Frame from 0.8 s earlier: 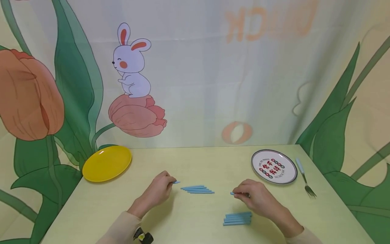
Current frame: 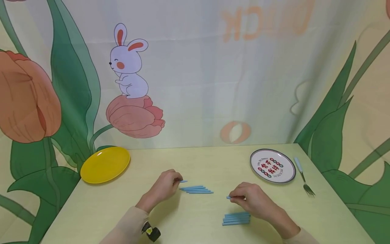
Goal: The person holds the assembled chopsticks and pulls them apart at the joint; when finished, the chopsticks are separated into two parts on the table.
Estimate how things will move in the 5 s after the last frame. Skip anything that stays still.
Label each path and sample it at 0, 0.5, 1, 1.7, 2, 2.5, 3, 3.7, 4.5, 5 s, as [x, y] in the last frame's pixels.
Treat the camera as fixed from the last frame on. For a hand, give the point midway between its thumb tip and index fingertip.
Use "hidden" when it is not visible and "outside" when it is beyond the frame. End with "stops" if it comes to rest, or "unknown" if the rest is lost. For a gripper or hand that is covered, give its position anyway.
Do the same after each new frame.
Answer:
light blue chopstick tip half: [181, 182] [184, 181] [187, 181] [191, 183] stops
light blue chopstick handle half: [233, 197] [233, 200] [231, 204] [231, 206] [232, 207] [231, 208] [232, 209] [232, 211] stops
left hand: [183, 177] [185, 176] [188, 176] [192, 178] stops
right hand: [227, 194] [226, 196] [225, 199] [225, 202] [226, 202] [225, 204] stops

